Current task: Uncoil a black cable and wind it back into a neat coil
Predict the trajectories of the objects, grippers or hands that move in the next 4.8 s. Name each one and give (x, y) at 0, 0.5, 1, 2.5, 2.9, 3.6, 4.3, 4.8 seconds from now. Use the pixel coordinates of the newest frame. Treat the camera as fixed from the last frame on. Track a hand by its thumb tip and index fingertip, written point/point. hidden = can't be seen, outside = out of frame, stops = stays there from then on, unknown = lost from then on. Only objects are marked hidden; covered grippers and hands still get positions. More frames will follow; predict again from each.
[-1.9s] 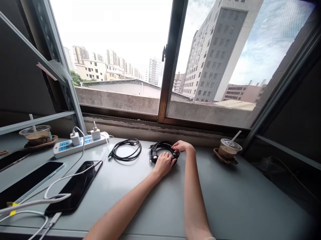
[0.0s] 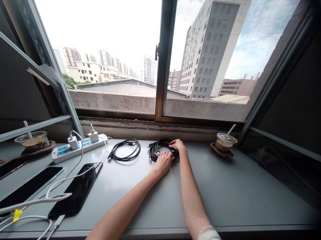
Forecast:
black HDMI cable: (125, 150) (125, 150) (125, 150) (125, 150) (125, 150) (125, 150) (123, 151) (121, 140)
left hand: (173, 157)/(171, 158) (173, 157)/(172, 158) (174, 157)/(168, 159) (154, 148)/(146, 146) (155, 151)/(152, 151) (157, 134)/(155, 136) (143, 146)/(140, 148) (135, 129)/(136, 135)
right hand: (170, 144)/(171, 143) (170, 142)/(172, 141) (170, 141)/(170, 141) (173, 149)/(174, 151) (173, 147)/(174, 149) (185, 131)/(184, 137) (190, 123)/(188, 127) (164, 130)/(164, 134)

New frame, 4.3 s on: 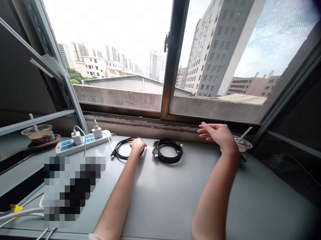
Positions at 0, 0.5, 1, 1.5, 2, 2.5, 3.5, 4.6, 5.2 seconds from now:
black HDMI cable: (126, 149) (125, 138) (148, 124) (154, 120) (168, 115) (171, 122) (160, 95) (178, 122) (160, 127)
left hand: (147, 145)/(143, 147) (140, 127)/(140, 133) (154, 99)/(156, 111) (148, 99)/(149, 110) (124, 93)/(123, 109) (158, 98)/(147, 119) (126, 92)/(137, 104) (116, 85)/(124, 94) (107, 100)/(111, 96)
right hand: (201, 124)/(198, 128) (171, 129)/(170, 134) (149, 117)/(146, 129) (171, 108)/(163, 110) (227, 100)/(214, 103) (200, 98)/(182, 97) (238, 99)/(221, 96) (231, 110)/(223, 105) (198, 126)/(186, 132)

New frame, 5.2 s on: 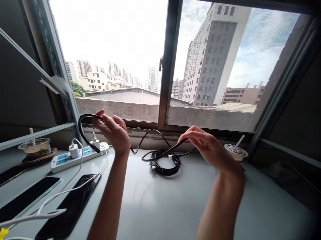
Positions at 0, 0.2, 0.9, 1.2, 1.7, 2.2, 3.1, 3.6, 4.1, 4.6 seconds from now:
black HDMI cable: (155, 139) (153, 138) (162, 155) (170, 143) (182, 156) (186, 161) (176, 136) (164, 134) (154, 136) (156, 138)
left hand: (108, 115)/(112, 112) (88, 119)/(93, 113) (124, 109)/(122, 102) (135, 128)/(142, 125) (164, 157)/(170, 128) (173, 161)/(192, 143) (158, 135)/(153, 137) (158, 122)/(150, 127) (141, 119)/(138, 124) (137, 117)/(133, 122)
right hand: (189, 137)/(179, 143) (205, 137)/(196, 141) (211, 133)/(210, 132) (221, 124)/(223, 125) (243, 118)/(236, 122) (268, 120)/(246, 116) (249, 127)/(238, 125) (211, 127)/(212, 128) (214, 140)/(215, 141) (237, 141)/(239, 142)

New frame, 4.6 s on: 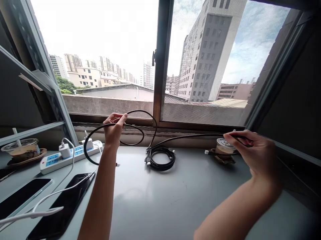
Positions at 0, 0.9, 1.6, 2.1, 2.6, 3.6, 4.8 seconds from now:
black HDMI cable: (148, 135) (159, 142) (165, 160) (176, 136) (158, 130) (163, 130) (167, 128)
left hand: (129, 115)/(125, 119) (131, 107)/(144, 114) (167, 138)/(166, 136) (170, 135)/(166, 117) (143, 122)/(138, 134) (164, 132)/(170, 141) (151, 121)/(156, 124)
right hand: (226, 136)/(228, 136) (170, 120)/(167, 128) (173, 136)/(168, 132) (188, 126)/(184, 121) (169, 129)/(170, 125) (167, 125)/(164, 113) (183, 116)/(181, 115)

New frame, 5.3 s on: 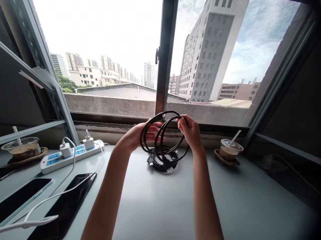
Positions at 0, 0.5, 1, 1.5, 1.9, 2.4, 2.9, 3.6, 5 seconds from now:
black HDMI cable: (166, 137) (175, 139) (174, 142) (169, 140) (167, 143) (162, 144) (157, 149) (166, 154) (166, 150)
left hand: (152, 120)/(160, 125) (161, 116)/(161, 134) (163, 119)/(172, 136) (156, 115)/(157, 136) (164, 122)/(154, 138) (164, 127)/(155, 135) (160, 124)/(142, 134) (164, 123)/(159, 136) (159, 135)/(155, 141)
right hand: (181, 118)/(177, 122) (179, 121)/(178, 114) (179, 121)/(176, 119) (173, 121)/(168, 117) (171, 122)/(167, 119) (168, 123)/(165, 126) (167, 124)/(160, 123) (162, 135)/(162, 130) (174, 140)/(174, 140)

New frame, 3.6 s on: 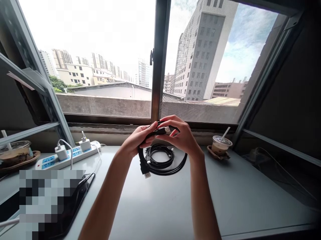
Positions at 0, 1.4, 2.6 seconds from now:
left hand: (160, 123)/(155, 135) (156, 135)/(152, 140) (163, 169)/(164, 164)
right hand: (158, 134)/(158, 129) (169, 138)/(170, 138) (170, 145)/(170, 145)

